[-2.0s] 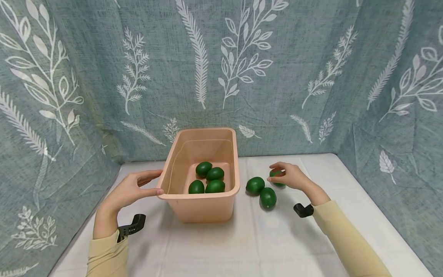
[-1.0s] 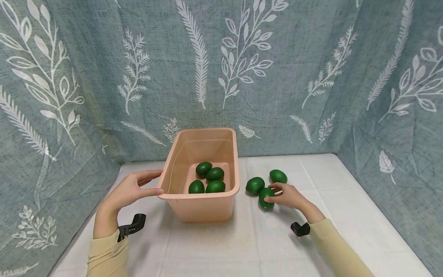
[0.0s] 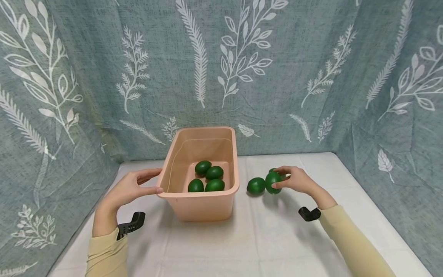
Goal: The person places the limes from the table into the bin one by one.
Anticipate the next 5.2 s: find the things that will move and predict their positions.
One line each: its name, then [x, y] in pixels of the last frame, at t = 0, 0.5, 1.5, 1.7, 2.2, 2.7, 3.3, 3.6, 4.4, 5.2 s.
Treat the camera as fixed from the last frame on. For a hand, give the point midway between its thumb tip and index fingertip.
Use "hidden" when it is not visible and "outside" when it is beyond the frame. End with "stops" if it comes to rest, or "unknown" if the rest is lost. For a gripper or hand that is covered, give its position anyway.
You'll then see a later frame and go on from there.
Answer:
green lime: [273, 182] [265, 161] [230, 147] [222, 148] [187, 187] stops
right hand: [263, 176] [254, 156] [218, 143] [212, 143] [211, 137] [241, 141] [265, 155] [268, 161] [267, 173] [269, 174]

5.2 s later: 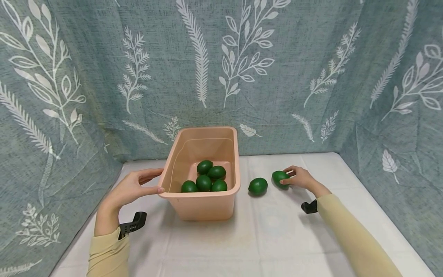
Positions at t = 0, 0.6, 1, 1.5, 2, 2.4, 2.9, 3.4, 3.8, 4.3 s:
green lime: [281, 180] [282, 172] [277, 162] [263, 151] [246, 141] [233, 139] [221, 140] [219, 180] stops
right hand: [271, 175] [273, 168] [267, 159] [254, 148] [238, 138] [226, 135] [214, 137] [204, 138] [217, 136] [236, 147]

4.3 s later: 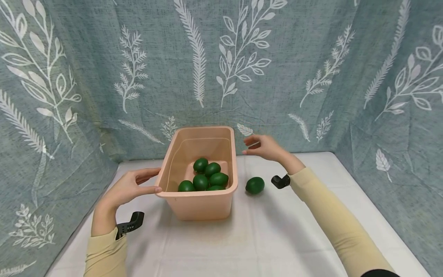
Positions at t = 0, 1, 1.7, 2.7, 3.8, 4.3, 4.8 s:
green lime: [255, 185] [255, 185] [254, 186] [257, 166] [234, 141] [220, 140] [200, 168]
right hand: [234, 147] [247, 175] [243, 182] [246, 163] [224, 139] [211, 137] [197, 133]

